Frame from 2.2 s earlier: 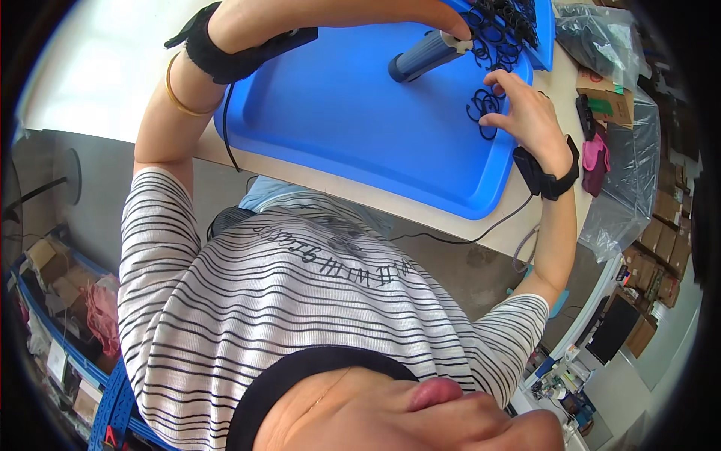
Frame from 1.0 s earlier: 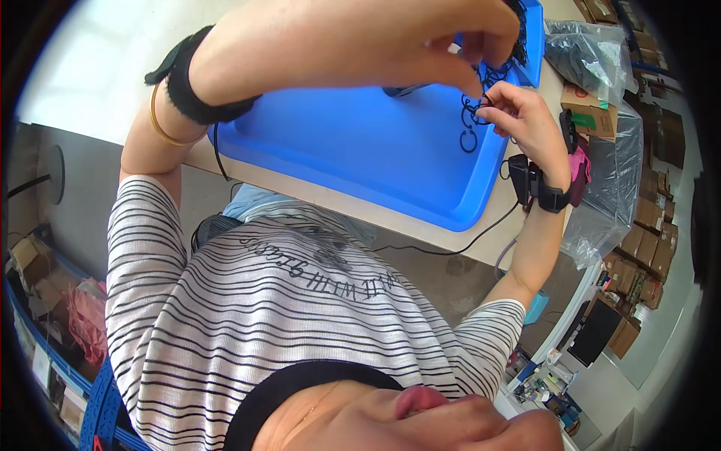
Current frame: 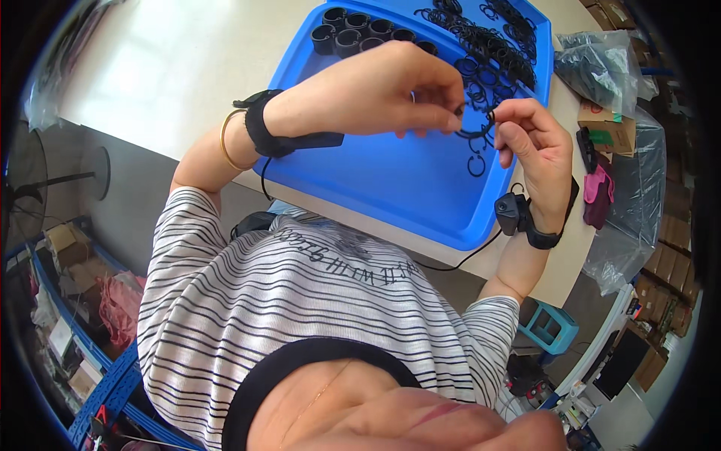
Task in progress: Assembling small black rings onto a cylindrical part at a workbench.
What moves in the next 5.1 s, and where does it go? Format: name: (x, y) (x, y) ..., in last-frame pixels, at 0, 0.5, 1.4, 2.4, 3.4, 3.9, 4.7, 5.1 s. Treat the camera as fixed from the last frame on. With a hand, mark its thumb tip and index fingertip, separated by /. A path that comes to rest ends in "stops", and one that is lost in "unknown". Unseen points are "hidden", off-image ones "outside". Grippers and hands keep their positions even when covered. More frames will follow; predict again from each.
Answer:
black retaining ring: (474, 121) (457, 135) (446, 132) (453, 124) (423, 98) (422, 106) hidden hidden
black retaining ring: (478, 121) (463, 137) (477, 126) (464, 140) (473, 135) (470, 141) (469, 139) (459, 140)
left hand: (452, 128)/(446, 118) (452, 121)/(455, 116) (431, 114)/(435, 110) (432, 127)/(469, 98) (413, 114)/(453, 74) (411, 119)/(451, 82) (411, 109)/(448, 77) (425, 131)/(432, 113)
right hand: (494, 125)/(493, 113) (472, 154)/(473, 140) (484, 125)/(486, 125) (470, 131)/(462, 124) (487, 128)/(481, 125) (484, 133)/(478, 131) (481, 133)/(478, 129) (463, 148)/(471, 111)

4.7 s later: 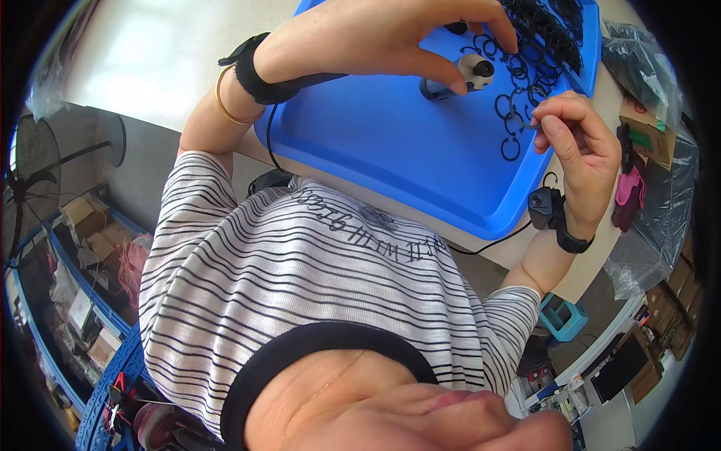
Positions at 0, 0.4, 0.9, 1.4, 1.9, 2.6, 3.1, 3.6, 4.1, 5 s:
black retaining ring: (526, 123) (514, 121) (503, 117) (512, 129) (500, 117) (477, 71) (475, 69) (468, 75) (471, 72) (476, 69)
left hand: (459, 76)/(509, 44) (478, 109)/(487, 86) (492, 106)/(485, 113) (484, 144)/(499, 126) (477, 126)/(524, 108) (464, 95)/(515, 51) (464, 88)/(514, 45) (457, 92)/(504, 56) (457, 89)/(504, 53) (462, 84)/(519, 46)
right hand: (541, 119)/(537, 112) (519, 133)/(532, 89) (524, 129)/(521, 109) (531, 141)/(525, 110) (517, 130)/(529, 93) (539, 126)/(538, 97) (538, 122)/(538, 100) unknown

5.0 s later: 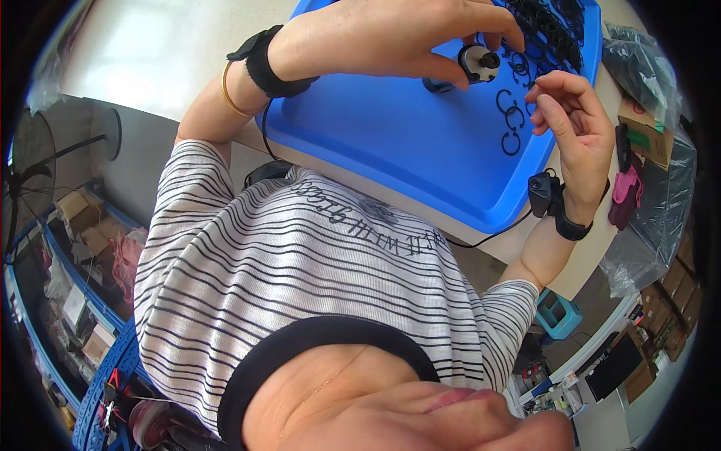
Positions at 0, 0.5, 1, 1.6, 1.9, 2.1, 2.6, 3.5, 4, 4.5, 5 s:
black retaining ring: hidden hidden hidden hidden hidden hidden hidden hidden (561, 131) (501, 118) (493, 121)
left hand: (462, 80)/(521, 44) (450, 90)/(510, 47) (452, 48)/(486, 17) (451, 48)/(452, 45) (453, 54)/(453, 50) (451, 53)/(452, 51) (466, 25)/(468, 15) (259, 82)/(255, 63) (300, 65)/(300, 47) (485, 118)/(471, 117) (460, 120)/(463, 103)
right hand: (541, 98)/(539, 78) (527, 108)/(525, 89) (526, 106)/(525, 85) (485, 134)/(481, 100) (483, 136)/(478, 99) (497, 131)/(493, 98) (516, 114)/(529, 94) (537, 133)/(544, 137) (571, 138)/(573, 131) (496, 145)/(509, 143) (516, 119)/(517, 115)

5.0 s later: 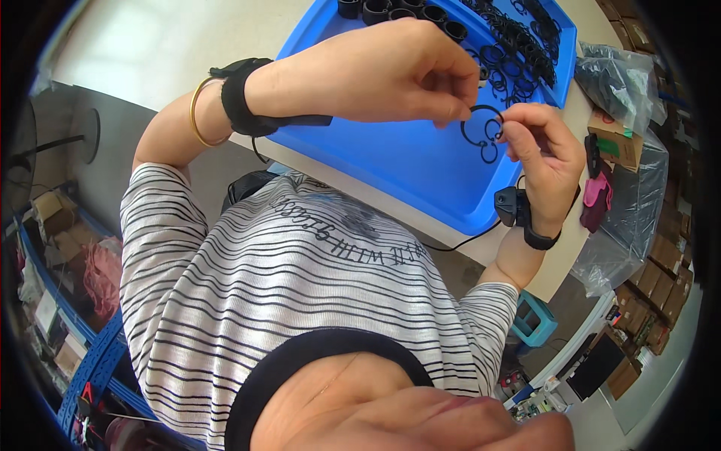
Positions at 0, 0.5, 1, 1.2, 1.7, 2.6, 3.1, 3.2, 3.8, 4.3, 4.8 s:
gray metal cylinder: (437, 91) (437, 91) (437, 91) (437, 91) (437, 91) (437, 91) (448, 92) (447, 88) (434, 74) (457, 106) (473, 109)
black retaining ring: (482, 125) (511, 79) (497, 81) (482, 77) (468, 81) hidden hidden hidden hidden hidden hidden
left hand: (454, 123)/(455, 109) (488, 95)/(545, 73) (473, 91)/(535, 79) (464, 91)/(523, 60) (448, 88)/(509, 64) (419, 71)/(456, 41) (413, 73)/(426, 66) (387, 78)/(409, 75) (409, 54)/(410, 63) (413, 78)/(413, 87) (412, 95)/(429, 81)
right hand: (503, 123)/(503, 120) (529, 88)/(521, 85) (517, 87)/(503, 85) (534, 87)/(519, 82) (538, 98)/(524, 91) (520, 88)/(511, 77) (463, 78)/(467, 52) (462, 76)/(464, 51) (451, 71)/(451, 49) (475, 117)/(481, 91) (473, 131)/(481, 112)

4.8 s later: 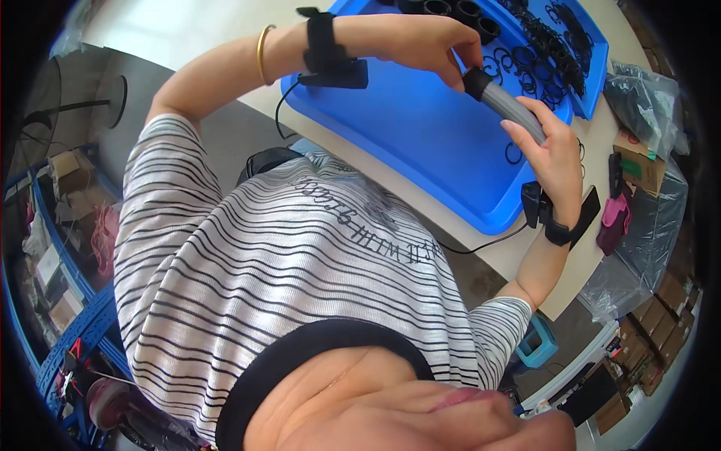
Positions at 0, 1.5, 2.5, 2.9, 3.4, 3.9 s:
left hand: (449, 85)/(465, 74) (471, 116)/(481, 82) (480, 115)/(485, 86) (478, 112)/(482, 84) (476, 109)/(485, 81) (468, 104)/(481, 84)
right hand: (504, 127)/(513, 111) (491, 136)/(497, 82) (495, 137)/(499, 84) (493, 134)/(497, 83) (493, 131)/(494, 79) (486, 130)/(498, 80)

